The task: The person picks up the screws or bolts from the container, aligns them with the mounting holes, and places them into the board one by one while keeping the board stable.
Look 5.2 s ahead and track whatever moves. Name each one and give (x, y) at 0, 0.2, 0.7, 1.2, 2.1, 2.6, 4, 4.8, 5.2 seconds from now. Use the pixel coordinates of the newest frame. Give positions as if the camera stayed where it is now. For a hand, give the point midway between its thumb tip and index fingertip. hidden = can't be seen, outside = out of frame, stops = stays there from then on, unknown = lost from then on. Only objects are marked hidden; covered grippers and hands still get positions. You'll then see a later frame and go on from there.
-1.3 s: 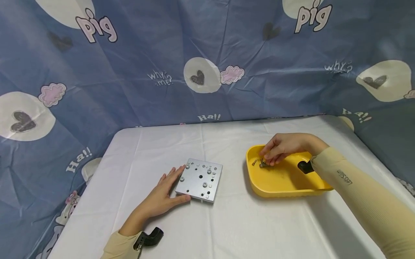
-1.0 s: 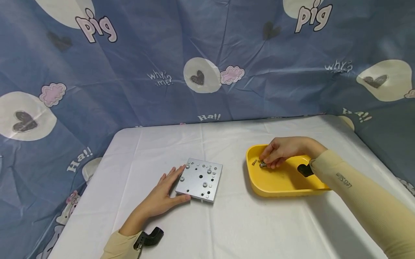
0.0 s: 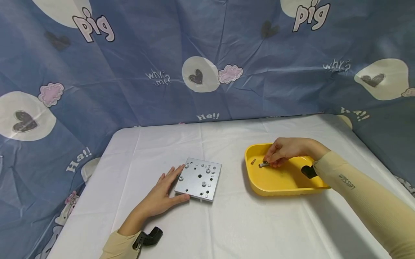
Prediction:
large silver bolt: (264, 165) (264, 165) (266, 167) (269, 170) (278, 178) (278, 178) (278, 178) (278, 178) hidden
thin silver screw: hidden hidden hidden hidden hidden hidden (285, 160) (242, 144) (204, 153)
right hand: (263, 163) (264, 163) (266, 164) (269, 164) (281, 168) (288, 169) (284, 161) (240, 143) (202, 150)

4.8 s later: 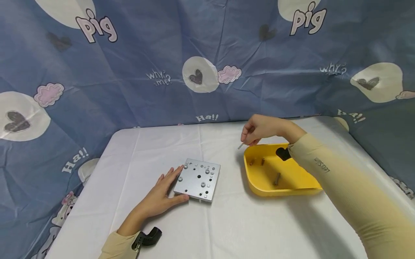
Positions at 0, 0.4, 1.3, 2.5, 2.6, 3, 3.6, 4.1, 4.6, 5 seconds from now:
thin silver screw: (241, 145) (203, 153) (190, 159) (190, 161) stops
right hand: (239, 144) (202, 151) (186, 156) (186, 158) (186, 158) (187, 158) (194, 157) (202, 154) (213, 150) (222, 148)

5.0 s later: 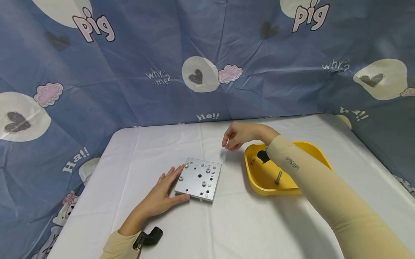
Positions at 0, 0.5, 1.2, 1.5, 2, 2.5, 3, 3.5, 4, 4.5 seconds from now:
short silver screw: hidden (264, 161) (264, 161) (264, 161) (266, 162) (270, 165) (274, 165) stops
right hand: (222, 148) (232, 147) (254, 154) (258, 159) (262, 163) (267, 165) (271, 166) stops

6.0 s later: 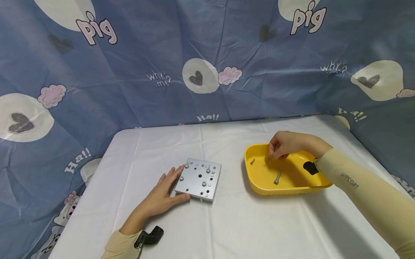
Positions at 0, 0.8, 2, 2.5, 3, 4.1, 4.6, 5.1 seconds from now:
short silver screw: (269, 158) (250, 150) (212, 157) (205, 160) (201, 161) (196, 166) stops
right hand: (268, 158) (247, 149) (208, 155) (202, 157) (199, 159) (193, 163) stops

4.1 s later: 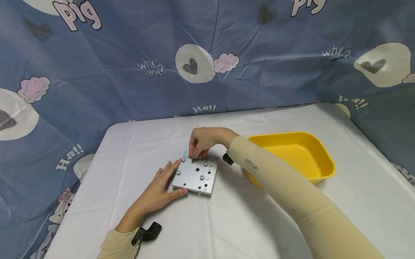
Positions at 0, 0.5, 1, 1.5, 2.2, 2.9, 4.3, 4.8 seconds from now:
right hand: (189, 158) (188, 158) (188, 159) (188, 158) (193, 153) (200, 146) (239, 144) (245, 148)

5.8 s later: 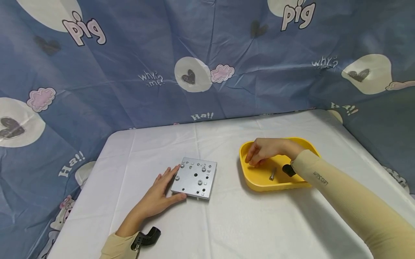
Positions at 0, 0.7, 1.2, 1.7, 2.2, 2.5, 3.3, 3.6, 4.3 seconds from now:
small silver screw: (249, 158) (251, 156) (251, 158) (251, 160) (251, 160) (251, 162) (240, 147) (232, 146) (214, 155)
right hand: (244, 164) (252, 160) (249, 160) (250, 161) (250, 162) (250, 161) (239, 147) (230, 145) (211, 154)

